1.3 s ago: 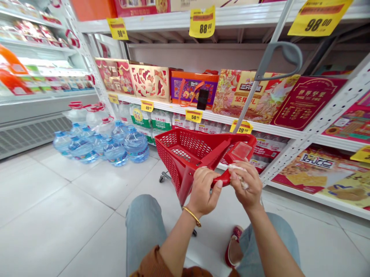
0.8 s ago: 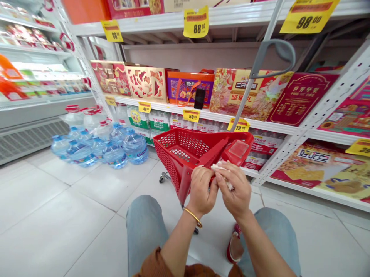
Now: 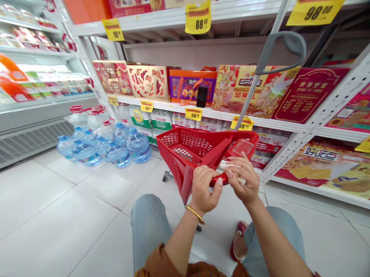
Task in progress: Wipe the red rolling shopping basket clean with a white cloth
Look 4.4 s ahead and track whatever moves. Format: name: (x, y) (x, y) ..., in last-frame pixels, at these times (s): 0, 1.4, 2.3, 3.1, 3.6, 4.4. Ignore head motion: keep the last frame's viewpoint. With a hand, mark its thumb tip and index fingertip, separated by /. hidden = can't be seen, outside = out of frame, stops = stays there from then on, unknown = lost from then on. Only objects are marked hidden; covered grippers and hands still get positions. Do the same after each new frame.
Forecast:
red rolling shopping basket: (200, 152) (205, 151) (205, 152) (209, 148) stops
white cloth: (232, 172) (231, 163) (210, 169) (213, 167) (232, 161) (214, 167)
left hand: (220, 181)/(222, 178) (206, 177)/(208, 181) (175, 175)/(182, 174) (205, 175)/(205, 163) stops
right hand: (228, 172)/(225, 170) (227, 165)/(224, 162) (206, 170)/(205, 164) (211, 167)/(209, 160) (228, 160)/(227, 157) (212, 168)/(209, 159)

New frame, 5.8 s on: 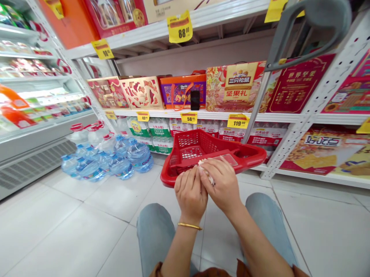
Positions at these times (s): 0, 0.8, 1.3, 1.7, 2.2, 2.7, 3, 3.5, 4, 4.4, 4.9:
red rolling shopping basket: (202, 151) (201, 151) (202, 151) (202, 150) (199, 151) (196, 153) stops
white cloth: (206, 171) (233, 160) (208, 171) (219, 165) (232, 163) (217, 168) (212, 172) (221, 173) (233, 170) (212, 176) (227, 173)
left hand: (202, 178)/(202, 168) (202, 178)/(202, 166) (201, 177)/(201, 166) (200, 178)/(201, 167) (192, 178)/(195, 167) (182, 174)/(183, 164) (203, 176)/(207, 163) (207, 175)/(209, 166) (207, 174)/(209, 166) (203, 176)/(206, 166) (204, 176)/(206, 167)
right hand: (202, 171)/(200, 167) (228, 157)/(226, 156) (207, 170)/(204, 166) (216, 163)/(214, 162) (228, 161)/(226, 158) (212, 169)/(212, 162) (209, 174)/(208, 165) (219, 174)/(218, 168) (228, 171)/(229, 166) (209, 178)/(205, 170) (224, 174)/(222, 168)

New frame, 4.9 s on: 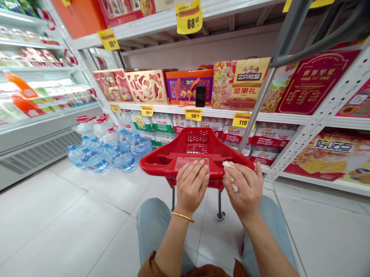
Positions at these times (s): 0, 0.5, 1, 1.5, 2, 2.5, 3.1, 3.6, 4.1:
red rolling shopping basket: (198, 150) (198, 151) (197, 151) (194, 152) (195, 151) (191, 155) (194, 159) (198, 159) (201, 158)
white cloth: (231, 174) (225, 174) (228, 174) (244, 172) (246, 171) (234, 181) (224, 203) (231, 199) (231, 188)
left hand: (206, 175)/(210, 166) (207, 175)/(211, 166) (202, 175)/(206, 167) (202, 175)/(206, 166) (196, 172)/(200, 166) (182, 175)/(185, 168) (210, 196)/(216, 182) (219, 196)/(223, 193) (219, 190)/(223, 188)
right hand: (228, 175)/(226, 169) (221, 174)/(219, 168) (225, 174)/(223, 169) (238, 170)/(235, 166) (241, 165)/(237, 165) (228, 179)/(226, 174) (219, 200)/(216, 192) (227, 194)/(222, 191) (232, 184)/(227, 180)

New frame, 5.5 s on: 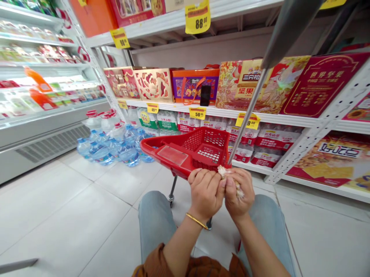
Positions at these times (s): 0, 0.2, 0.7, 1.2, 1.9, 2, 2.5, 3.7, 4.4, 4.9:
white cloth: (230, 180) (230, 176) (229, 171) (226, 178) (226, 171) (227, 169) (224, 183) (226, 182) (207, 178) (204, 175)
left hand: (222, 180)/(223, 178) (222, 178)/(223, 174) (219, 177)/(221, 174) (218, 179)/(219, 178) (216, 178)/(219, 176) (217, 178)/(219, 175) (216, 179)/(218, 178) (236, 191)/(225, 164) (211, 185)/(207, 169) (201, 179)/(204, 167)
right hand: (229, 179)/(226, 177) (230, 175)/(226, 173) (231, 168)/(228, 164) (225, 177)/(221, 176) (229, 168)/(223, 168) (230, 168)/(224, 167) (226, 177)/(221, 173) (241, 187)/(218, 170) (225, 176)/(234, 172) (205, 180)/(207, 184)

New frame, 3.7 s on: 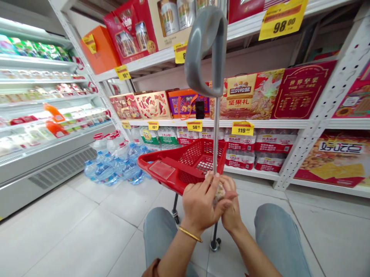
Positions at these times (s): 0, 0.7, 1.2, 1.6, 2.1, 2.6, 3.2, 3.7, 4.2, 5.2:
red rolling shopping basket: (191, 162) (192, 164) (190, 165) (190, 164) (193, 162) (197, 159) (205, 163) (213, 155) (212, 156) (209, 160)
white cloth: (219, 192) (200, 189) (197, 186) (197, 185) (197, 189) (205, 185) (203, 126) (203, 141) (198, 160) (199, 137)
left hand: (228, 199)/(218, 174) (206, 195)/(202, 181) (198, 191)/(200, 179) (197, 191)/(198, 180) (196, 188)/(195, 174) (191, 175)/(190, 162) (201, 142)/(194, 115) (205, 144)/(196, 116) (193, 145)/(207, 130) (181, 129)/(205, 120)
right hand: (231, 196)/(212, 180) (213, 186)/(222, 181) (193, 191)/(195, 194) (194, 190)/(197, 190) (195, 206)/(192, 180) (204, 188)/(204, 175) (199, 138)/(202, 116) (196, 150)/(201, 133) (198, 165)/(199, 151) (193, 132)/(194, 122)

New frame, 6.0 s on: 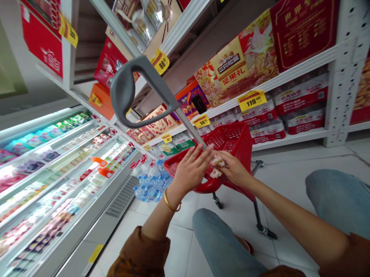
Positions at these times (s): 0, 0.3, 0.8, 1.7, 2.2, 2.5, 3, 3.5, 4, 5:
red rolling shopping basket: (219, 152) (218, 152) (219, 153) (219, 151) (219, 150) (220, 149) (220, 148) (222, 151) (226, 150) (229, 148)
white cloth: (216, 163) (216, 165) (216, 171) (216, 170) (225, 168) (220, 169) (230, 176) (234, 174) stops
left hand: (206, 166)/(215, 153) (215, 172)/(216, 151) (212, 170)/(213, 149) (214, 173)/(218, 154) (214, 172)/(221, 157) (217, 173)/(223, 158) (220, 175)/(224, 166) (230, 175)/(234, 164) (228, 172)/(230, 163) (230, 168)/(232, 160)
right hand: (214, 164)/(209, 152) (217, 167)/(211, 153) (220, 179)/(214, 168) (220, 177)/(216, 168) (226, 172)/(224, 162) (218, 175)/(217, 164) (232, 182)/(230, 171) (232, 175)/(233, 161) (235, 182)/(235, 169) (235, 178)/(237, 165)

